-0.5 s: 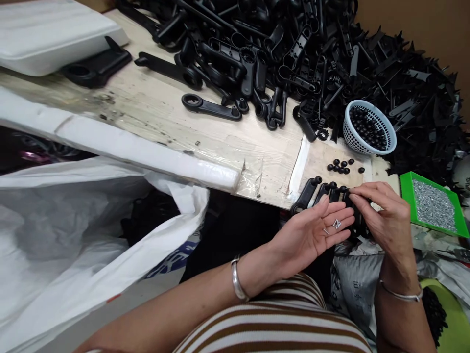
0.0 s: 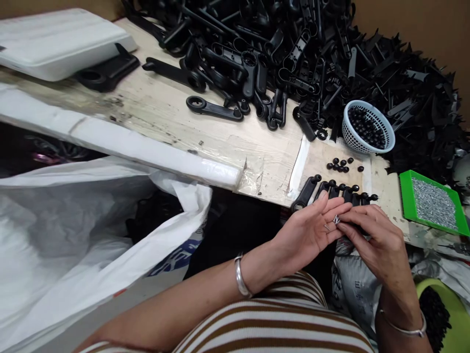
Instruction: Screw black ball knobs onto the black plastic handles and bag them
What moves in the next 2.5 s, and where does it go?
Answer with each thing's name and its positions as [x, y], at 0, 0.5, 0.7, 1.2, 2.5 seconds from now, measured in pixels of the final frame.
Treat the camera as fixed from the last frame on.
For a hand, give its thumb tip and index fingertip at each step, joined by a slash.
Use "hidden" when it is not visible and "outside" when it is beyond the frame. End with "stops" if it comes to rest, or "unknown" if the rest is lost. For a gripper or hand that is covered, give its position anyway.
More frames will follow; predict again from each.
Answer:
bunch of small silver screws: [336, 221] [334, 220] [334, 221] [329, 218] [281, 187]
small silver screw: hidden [347, 217] [346, 188] [334, 182] hidden
left hand: [324, 193]/[346, 201] [326, 191]/[347, 201] [326, 194]/[347, 202] [320, 192]/[340, 199] [259, 160]/[289, 162]
right hand: [343, 225]/[339, 219] [353, 218]/[349, 214] [354, 192]/[350, 190] [340, 184]/[336, 184] [325, 177]/[322, 177]

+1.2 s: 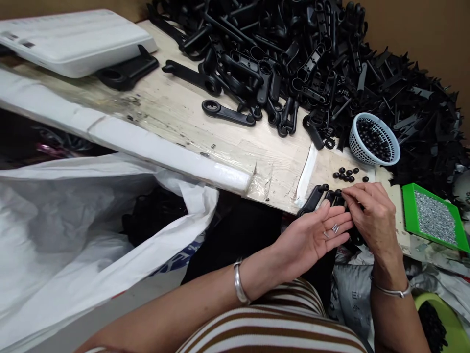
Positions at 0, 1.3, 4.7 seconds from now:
bunch of small silver screws: [335, 228] [290, 195] hidden
left hand: [327, 202]/[346, 209] [271, 167]/[298, 170] [356, 250]/[383, 237]
right hand: [347, 194]/[342, 193] [333, 187]/[330, 187] outside

